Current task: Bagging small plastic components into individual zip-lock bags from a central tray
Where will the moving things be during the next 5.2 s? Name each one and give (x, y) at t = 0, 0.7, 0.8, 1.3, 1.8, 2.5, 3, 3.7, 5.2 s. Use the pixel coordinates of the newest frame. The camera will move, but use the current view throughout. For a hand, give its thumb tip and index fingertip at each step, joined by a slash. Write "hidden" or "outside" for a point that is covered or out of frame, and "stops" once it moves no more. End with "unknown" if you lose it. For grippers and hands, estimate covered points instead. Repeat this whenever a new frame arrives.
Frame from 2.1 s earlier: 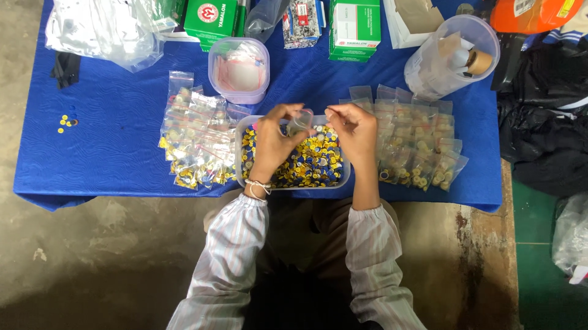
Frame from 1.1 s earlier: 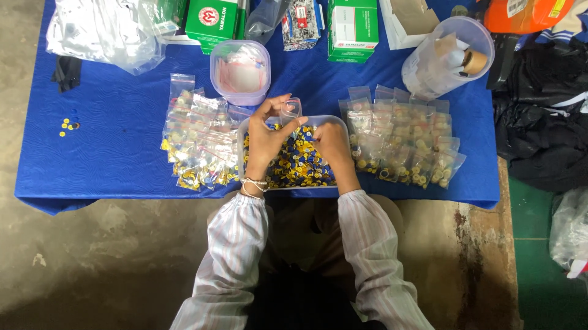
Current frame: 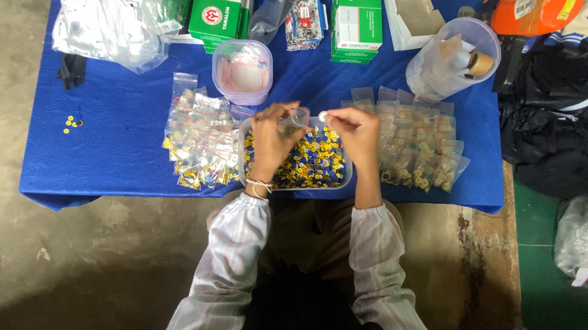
small clear zip-lock bag: (295, 120) (297, 121) (295, 121) (293, 120) (299, 125) (315, 117) (318, 113) (301, 123) (278, 109)
left hand: (308, 128)/(299, 103) (311, 130)/(300, 105) (309, 128)/(298, 102) (308, 130)/(297, 102) (314, 136)/(306, 114) (306, 128)/(308, 117) (316, 139)/(308, 102) (304, 126)/(304, 108) (282, 114)/(273, 92)
right hand: (327, 120)/(325, 112) (317, 139)/(315, 138) (313, 144)/(315, 142) (308, 141)/(309, 137) (309, 122)/(312, 117) (333, 122)/(329, 119) (341, 114)/(334, 111) (317, 126)/(309, 119) (299, 155)/(296, 153)

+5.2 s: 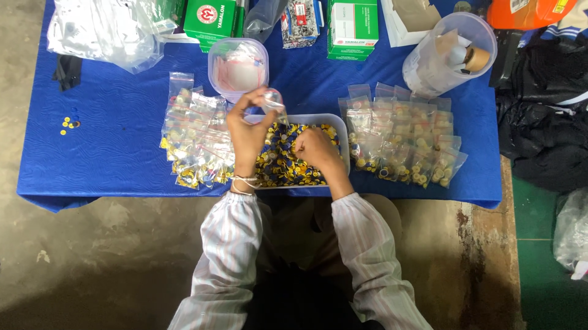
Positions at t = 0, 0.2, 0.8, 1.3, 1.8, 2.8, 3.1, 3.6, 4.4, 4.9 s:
small clear zip-lock bag: (274, 105) (265, 103) (266, 105) (271, 106) (273, 106) (273, 107) (274, 106) (272, 105) (301, 126) (299, 126)
small yellow plastic disc: hidden hidden hidden hidden hidden hidden hidden (294, 143) (319, 116) (319, 118)
left hand: (278, 110)/(268, 88) (270, 104)/(254, 83) (274, 104)/(259, 85) (279, 105)/(264, 82) (279, 108)/(265, 85) (280, 107)/(266, 86) (280, 108)/(267, 85) (281, 112)/(271, 89) (301, 137)/(303, 116) (301, 136)/(304, 115)
right hand: (296, 152)/(293, 150) (298, 146)/(297, 141) (300, 150)/(300, 147) (250, 162)/(254, 141) (324, 151)/(320, 152) (288, 148)/(286, 142) (287, 157)/(285, 151) (292, 150)/(291, 146) (315, 123)/(314, 113) (314, 123)/(314, 111)

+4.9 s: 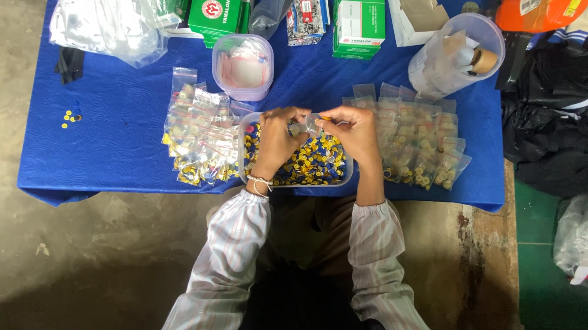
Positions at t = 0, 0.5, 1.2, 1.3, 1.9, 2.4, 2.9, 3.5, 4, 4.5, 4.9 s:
small clear zip-lock bag: (304, 126) (305, 126) (305, 126) (305, 126) (306, 123) (287, 110) (286, 111) (303, 115) (315, 116) (319, 116) (319, 106)
left hand: (306, 136)/(309, 115) (306, 136)/(310, 115) (307, 136)/(309, 116) (307, 138)/(310, 116) (306, 132)/(308, 111) (295, 107)/(281, 87) (293, 103)/(277, 86) (309, 123)/(303, 100) (319, 128)/(309, 101) (317, 135)/(313, 129) (309, 118)/(312, 120)
right hand: (320, 123)/(319, 111) (318, 126)/(319, 112) (323, 129)/(316, 113) (320, 130)/(315, 112) (328, 112)/(323, 103) (305, 140)/(305, 145) (299, 143)/(298, 142) (312, 111)/(316, 103) (326, 110)/(325, 109) (328, 113)/(333, 107) (328, 111)/(339, 88)

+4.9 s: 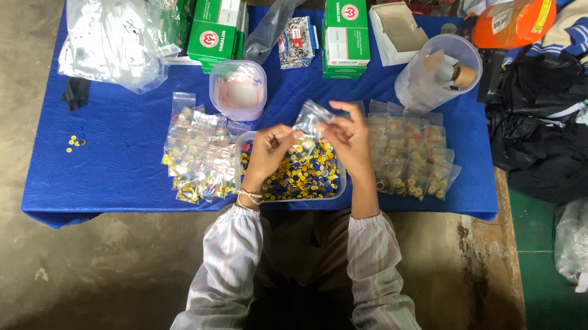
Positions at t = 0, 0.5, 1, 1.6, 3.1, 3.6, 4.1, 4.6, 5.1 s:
small clear zip-lock bag: (310, 124) (310, 129) (312, 134) (307, 133) (304, 138) (305, 141) (304, 141) (304, 139) (290, 134)
left hand: (301, 135)/(303, 137) (311, 143)/(313, 129) (301, 139)/(312, 136) (303, 138)/(310, 140) (296, 128)/(299, 131) (301, 138)/(302, 133) (299, 137)/(301, 132) (299, 134)/(303, 130) (272, 126)/(280, 124)
right hand: (318, 127)/(327, 106) (316, 131)/(315, 125) (318, 125)/(319, 121) (312, 132)/(314, 131) (314, 131)/(312, 131) (308, 137)/(307, 136) (311, 135)/(309, 132) (309, 134)/(308, 131) (315, 123)/(309, 122)

